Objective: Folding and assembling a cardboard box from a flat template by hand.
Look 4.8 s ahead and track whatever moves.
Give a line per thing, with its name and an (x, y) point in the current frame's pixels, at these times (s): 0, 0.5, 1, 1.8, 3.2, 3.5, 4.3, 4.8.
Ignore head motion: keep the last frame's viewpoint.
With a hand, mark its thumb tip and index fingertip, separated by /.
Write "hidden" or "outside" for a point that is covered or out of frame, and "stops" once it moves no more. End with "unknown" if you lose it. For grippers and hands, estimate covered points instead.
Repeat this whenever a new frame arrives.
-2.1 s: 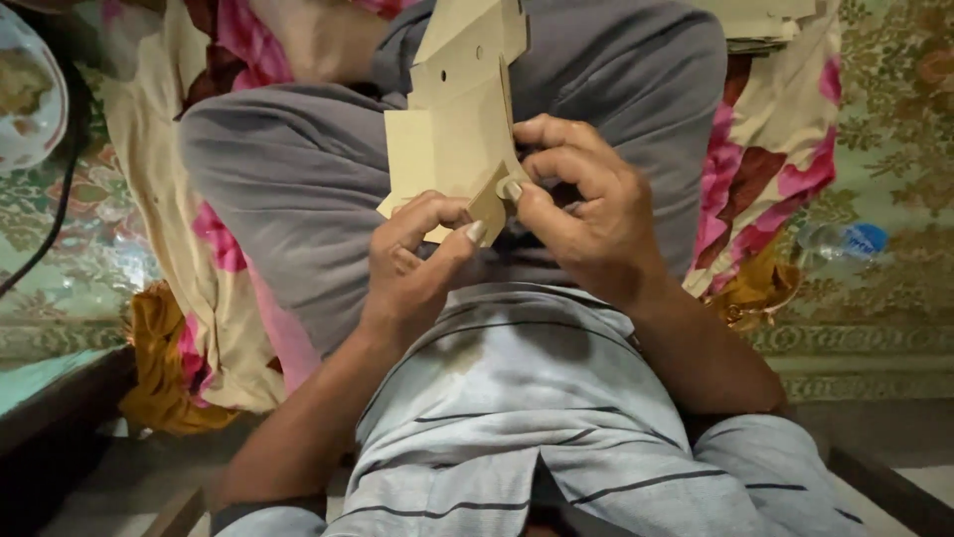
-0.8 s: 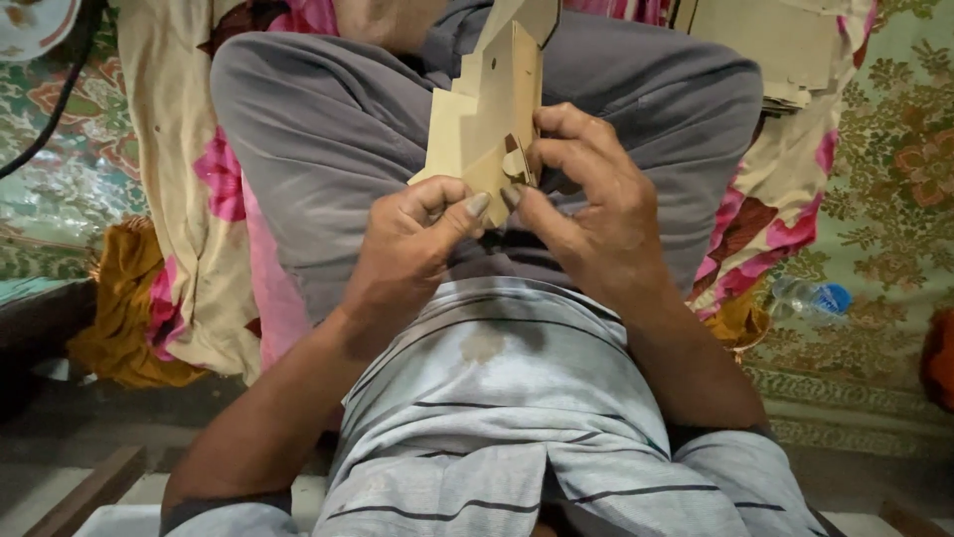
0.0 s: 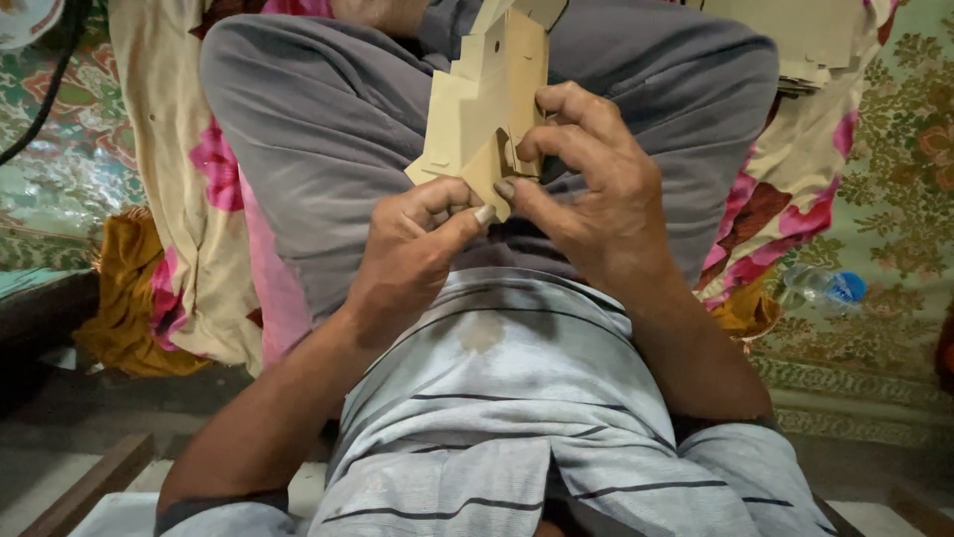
tan cardboard box template: (487, 104) (512, 93) stops
left hand: (492, 211)/(486, 229) (509, 201)/(497, 221) (525, 203)/(503, 225) (511, 202)/(507, 217) (523, 206)/(525, 214) stops
right hand: (512, 177)/(527, 163) (551, 142)/(554, 130) (577, 139)/(577, 142) (554, 171)/(561, 174) (575, 181)/(574, 169) (578, 171)/(570, 165) (571, 182)/(572, 184) (556, 181)/(559, 182)

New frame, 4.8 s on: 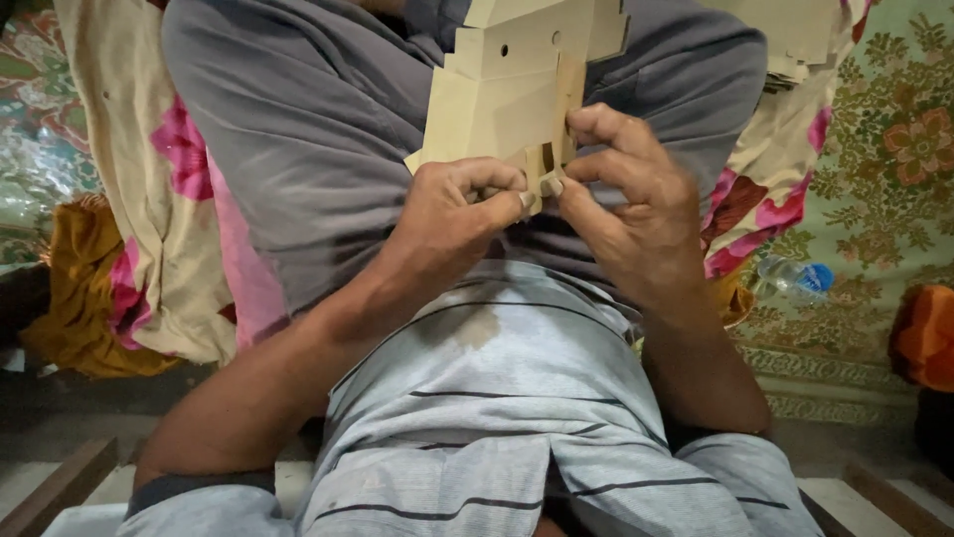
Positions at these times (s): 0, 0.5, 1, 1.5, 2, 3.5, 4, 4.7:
left hand: (522, 197)/(521, 214) (529, 201)/(530, 205) (533, 207)/(549, 191) (526, 202)/(545, 196) (524, 207)/(538, 210) (534, 180)/(550, 180) (530, 170)/(553, 167) (520, 171)/(530, 181)
right hand: (556, 175)/(559, 177) (556, 180)/(561, 181) (556, 183)/(559, 183) (555, 191)/(559, 187) (557, 193)/(559, 193) (573, 183)/(580, 164) (555, 176)/(572, 165) (561, 193)/(569, 175)

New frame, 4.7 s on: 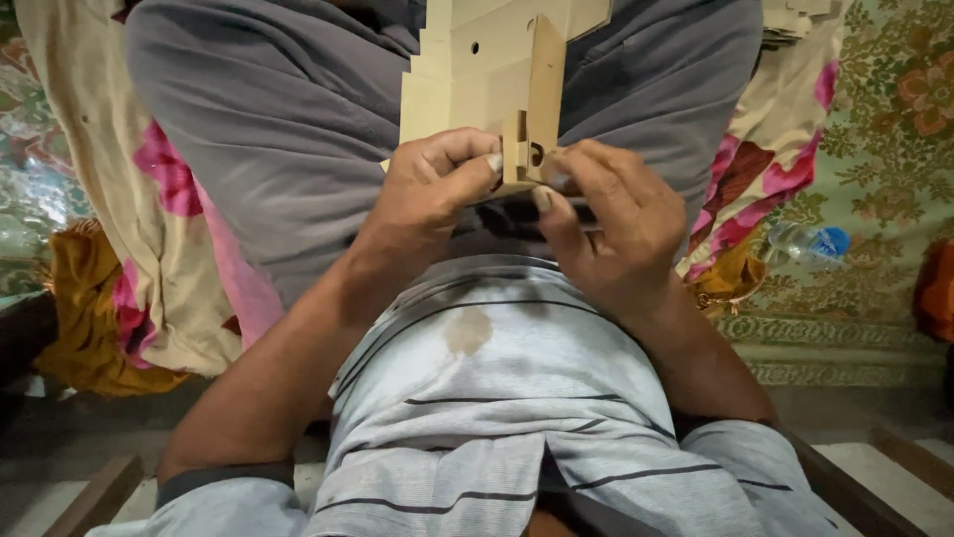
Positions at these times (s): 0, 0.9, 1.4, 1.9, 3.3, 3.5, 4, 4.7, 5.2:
tan cardboard box template: (489, 82) (521, 104) stops
left hand: (503, 163)/(515, 174) (559, 187)/(558, 207) (551, 194)/(538, 207) (551, 199)/(539, 213) (560, 210)/(569, 202) (554, 219)/(568, 206) (555, 206)/(565, 198) (561, 207)/(573, 198) (567, 211)/(566, 207)
right hand: (545, 186)/(553, 165) (563, 224)/(594, 144) (552, 208)/(580, 169) (551, 218)/(590, 174) (592, 215)/(595, 213) (588, 212)/(586, 212) (590, 206)/(584, 210) (584, 203)/(583, 208) (582, 206)/(580, 216)

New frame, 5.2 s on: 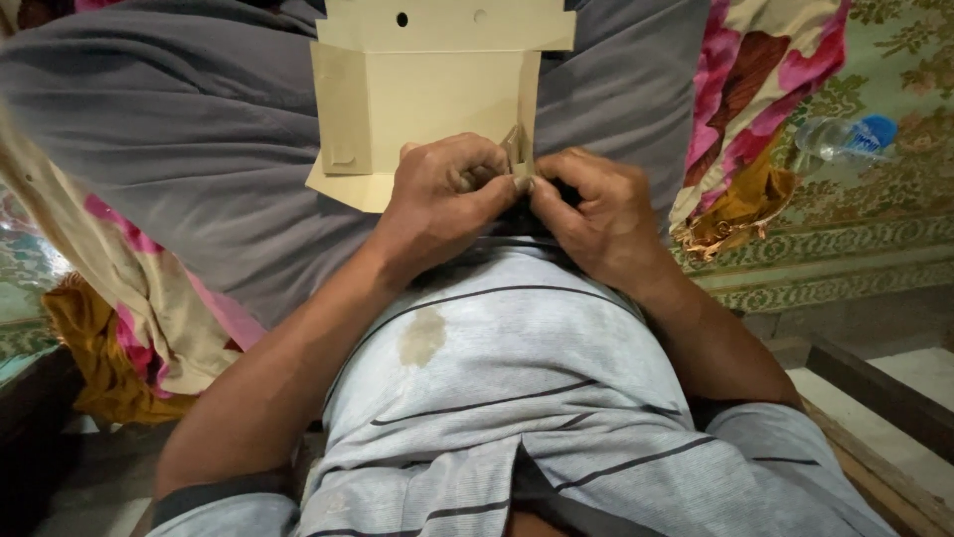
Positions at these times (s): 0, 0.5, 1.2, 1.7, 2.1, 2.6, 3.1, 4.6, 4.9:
tan cardboard box template: (437, 72) (440, 70) (439, 72) (441, 69) (466, 58) (460, 56) (458, 58) (465, 56) (468, 58)
left hand: (517, 181)/(514, 176) (504, 177)/(514, 161) (502, 170)/(514, 164) (515, 161)/(519, 170) (557, 136)/(564, 150) (552, 142)/(554, 149) (546, 144)/(551, 160) (550, 133)/(548, 154) (562, 126)/(544, 155)
right hand: (530, 173)/(530, 184) (531, 167)/(531, 176) (532, 171)/(528, 182) (535, 166)/(530, 169) (553, 156)/(587, 122) (568, 151)/(581, 135) (580, 140)/(582, 137) (596, 137)/(580, 140) (601, 137)/(584, 134)

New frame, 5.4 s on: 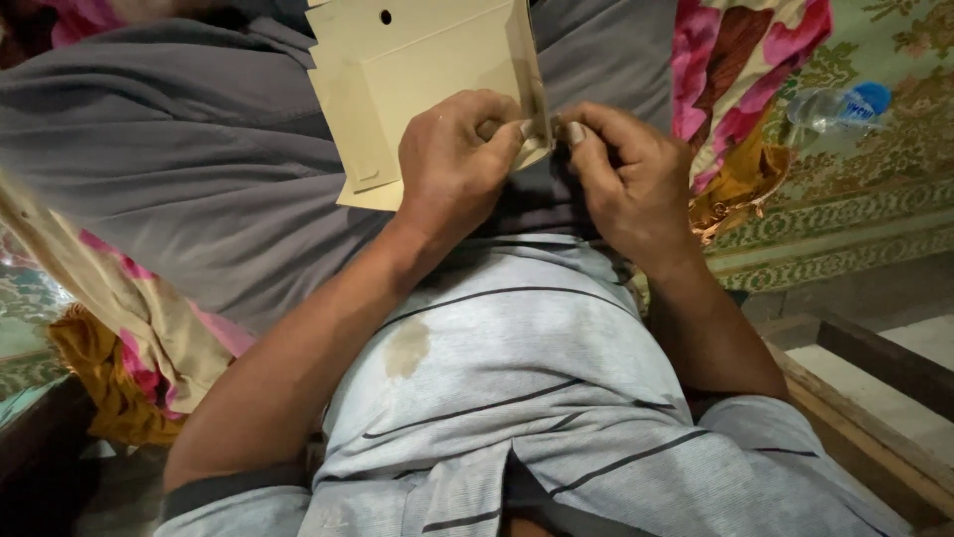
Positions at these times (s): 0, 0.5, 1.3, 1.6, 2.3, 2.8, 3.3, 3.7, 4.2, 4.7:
tan cardboard box template: (428, 63) (425, 62) (453, 84) (444, 81) (445, 67) outside (533, 86) (526, 102) stops
left hand: (519, 125)/(525, 130) (480, 122)/(498, 124) (280, 151)/(271, 130) (363, 167)/(352, 132) (396, 141)/(418, 168) (481, 88)/(484, 91) (574, 150)/(567, 187) (579, 184)/(580, 190) (562, 137)/(564, 148) (550, 130)/(551, 152)
right hand: (578, 127)/(555, 125) (535, 124)/(553, 135) (603, 54)/(641, 106) (608, 29)/(635, 64) (518, 192)/(533, 185) (600, 171)/(732, 107) (707, 142)/(775, 73) (791, 115)/(762, 114) (786, 106)/(753, 86) (767, 94)/(734, 78)

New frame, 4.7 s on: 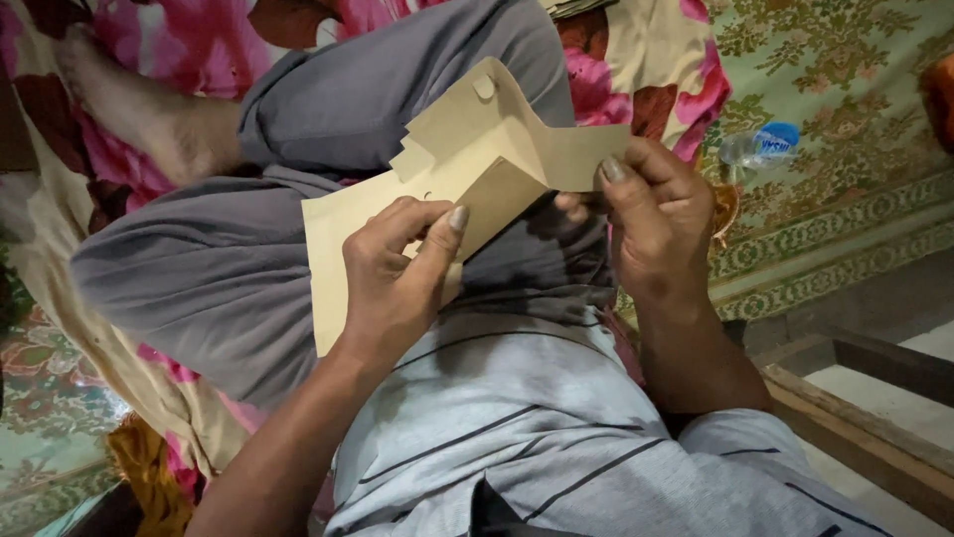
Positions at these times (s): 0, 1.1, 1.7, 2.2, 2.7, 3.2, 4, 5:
tan cardboard box template: (444, 191) (412, 214) (403, 222) (393, 217) (391, 221) (391, 216) (386, 220) (385, 223)
left hand: (460, 210)/(467, 225) (438, 247)/(437, 255) (449, 253)/(444, 253) (434, 268)/(427, 266) (437, 270)/(437, 261) (436, 239)/(431, 243) (446, 246)/(419, 225) (376, 196)/(391, 193)
right hand: (609, 160)/(592, 152) (529, 186)/(525, 168) (510, 218)/(513, 208) (511, 203)/(511, 200) (478, 261)/(485, 237) (517, 191)/(521, 189) (462, 253)/(438, 221) (466, 209)/(464, 142)

